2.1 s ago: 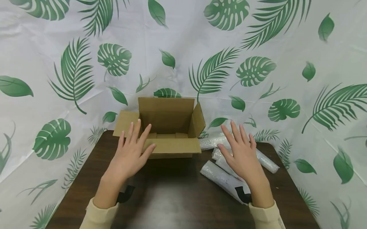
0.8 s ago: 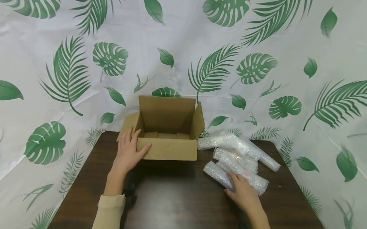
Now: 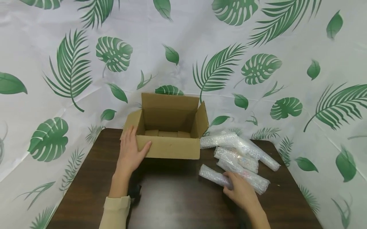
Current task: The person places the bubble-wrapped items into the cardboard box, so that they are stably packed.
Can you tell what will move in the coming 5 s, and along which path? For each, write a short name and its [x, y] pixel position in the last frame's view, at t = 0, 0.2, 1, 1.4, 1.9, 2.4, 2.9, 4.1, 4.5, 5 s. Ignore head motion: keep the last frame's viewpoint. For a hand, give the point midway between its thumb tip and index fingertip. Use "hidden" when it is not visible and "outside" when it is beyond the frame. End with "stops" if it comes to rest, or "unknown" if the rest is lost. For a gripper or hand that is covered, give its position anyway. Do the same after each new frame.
bubble-wrapped purplish tube: [217, 177] [215, 174] [227, 141] [207, 126] [178, 121] [163, 123] [160, 132] hidden hidden hidden
right hand: [226, 181] [225, 178] [237, 147] [220, 132] [192, 124] [175, 124] [170, 131] [167, 138] [166, 134] [169, 131]

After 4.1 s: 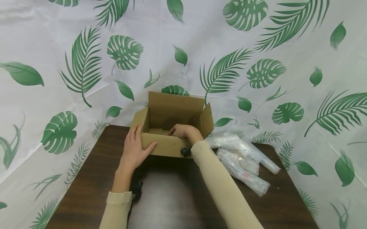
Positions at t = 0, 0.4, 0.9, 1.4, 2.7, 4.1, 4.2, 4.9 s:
long bubble-wrapped item with red mark: [245, 176] [245, 176] [245, 176] [245, 176] [242, 172] [241, 169] [241, 167] [248, 143]
right hand: [171, 137] [171, 133] [174, 130] [194, 145] [240, 171] [242, 172] [242, 170] [251, 147]

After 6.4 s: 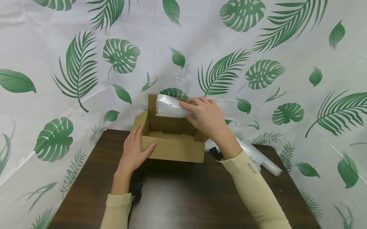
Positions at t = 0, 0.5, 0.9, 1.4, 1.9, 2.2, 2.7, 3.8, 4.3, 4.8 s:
long bubble-wrapped item with red mark: [181, 108] [173, 121] [169, 127] [173, 134] stops
short thick bubble-wrapped item: [252, 165] [252, 165] [252, 165] [252, 165] [252, 165] [252, 165] [252, 165] [237, 161] stops
right hand: [185, 110] [173, 120] [171, 124] [172, 124] [172, 123] [173, 122] [195, 113] [234, 159] [235, 161] [236, 163]

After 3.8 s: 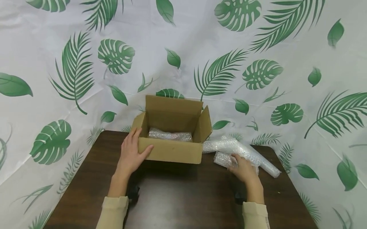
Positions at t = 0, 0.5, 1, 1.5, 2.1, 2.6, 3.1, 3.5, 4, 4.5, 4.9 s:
short thick bubble-wrapped item: [233, 163] [233, 163] [231, 164] [229, 165] [229, 167] [229, 156] [231, 142] [228, 126] [210, 110] [175, 111] [161, 120]
right hand: [232, 161] [233, 163] [234, 165] [234, 166] [233, 168] [235, 159] [237, 145] [235, 130] [220, 113] [185, 113] [170, 121]

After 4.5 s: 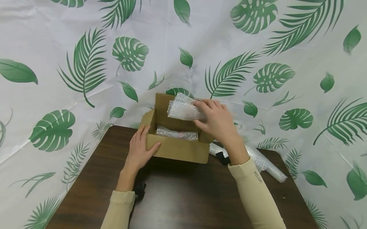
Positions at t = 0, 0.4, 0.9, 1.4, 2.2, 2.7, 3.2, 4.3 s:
short thick bubble-wrapped item: [188, 109] [173, 117] [167, 131] [167, 133] [167, 133] hidden hidden hidden
right hand: [195, 112] [179, 119] [173, 131] [174, 135] [174, 131] [182, 127] [195, 120] [220, 142]

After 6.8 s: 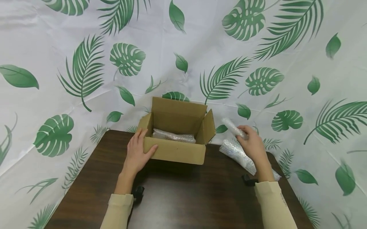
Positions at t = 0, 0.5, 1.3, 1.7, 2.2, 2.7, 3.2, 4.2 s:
slim bubble-wrapped white tube: [236, 130] [229, 115] [197, 102] [181, 103] [172, 118] [170, 126] [172, 129] [172, 129]
right hand: [239, 132] [236, 119] [206, 104] [189, 104] [176, 116] [175, 124] [175, 123] [191, 116]

